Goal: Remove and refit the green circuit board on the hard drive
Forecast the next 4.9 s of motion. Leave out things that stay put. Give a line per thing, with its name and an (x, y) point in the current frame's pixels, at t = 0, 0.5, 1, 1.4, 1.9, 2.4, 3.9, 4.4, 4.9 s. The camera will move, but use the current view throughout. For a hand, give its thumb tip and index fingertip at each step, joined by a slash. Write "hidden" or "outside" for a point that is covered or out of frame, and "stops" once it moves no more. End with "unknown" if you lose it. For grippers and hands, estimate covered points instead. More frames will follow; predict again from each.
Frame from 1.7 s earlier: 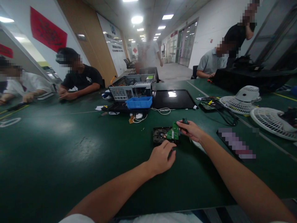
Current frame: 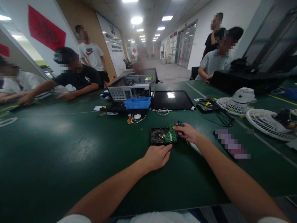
left hand: (170, 153)/(173, 145) (170, 153)/(171, 140) (170, 152)/(169, 139) (169, 152)/(169, 139) (170, 151)/(169, 139) (169, 151)/(169, 139) (162, 136)/(159, 128) (141, 129)/(139, 130) (141, 130)/(141, 131)
right hand: (173, 128)/(175, 128) (172, 129)/(174, 126) (172, 129)/(172, 126) (172, 130)/(172, 127) (172, 130)/(172, 128) (172, 130)/(172, 128) (174, 127)/(180, 133) (174, 127)/(178, 132) (173, 128)/(177, 133)

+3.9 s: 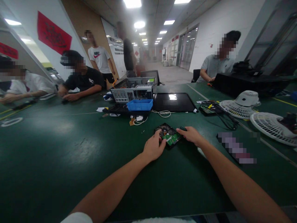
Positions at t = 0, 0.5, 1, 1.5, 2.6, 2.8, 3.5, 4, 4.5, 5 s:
green-handled screwdriver: (183, 129) (182, 129) (181, 129) (183, 127) (170, 140) (171, 140) (181, 130) (176, 132) (171, 137) (168, 138)
left hand: (164, 138)/(161, 129) (143, 130)/(141, 132) (143, 132)/(143, 132) (155, 134)/(157, 133) (162, 138)/(164, 136) (163, 138)/(166, 136) (169, 149)/(167, 137) (166, 148)/(170, 138) (165, 148)/(172, 140) (165, 148)/(171, 141)
right hand: (177, 129)/(183, 135) (176, 129)/(181, 134) (176, 130)/(180, 135) (177, 128)/(178, 128) (169, 140)/(164, 139) (168, 140)/(165, 139) (178, 131)/(179, 133) (174, 132)/(173, 133) (172, 136)/(168, 136) (172, 138)/(169, 136)

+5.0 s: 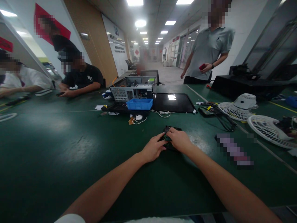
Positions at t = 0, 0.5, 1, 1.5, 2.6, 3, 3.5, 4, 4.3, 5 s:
black hard drive: (172, 138) (173, 138) (173, 138) (172, 138) (177, 143) stops
green-handled screwdriver: (168, 138) (169, 140) (178, 130) (184, 127) (192, 118) (181, 124) (180, 124) (178, 123) (177, 122) (180, 124)
left hand: (164, 148)/(170, 142) (164, 148)/(170, 142) (164, 148)/(170, 141) (170, 152)/(167, 138) stops
right hand: (171, 138)/(168, 136) (171, 141)/(168, 139) (180, 132)/(176, 128) (182, 129)/(181, 125) (188, 120)/(194, 112) (178, 126)/(182, 118) stops

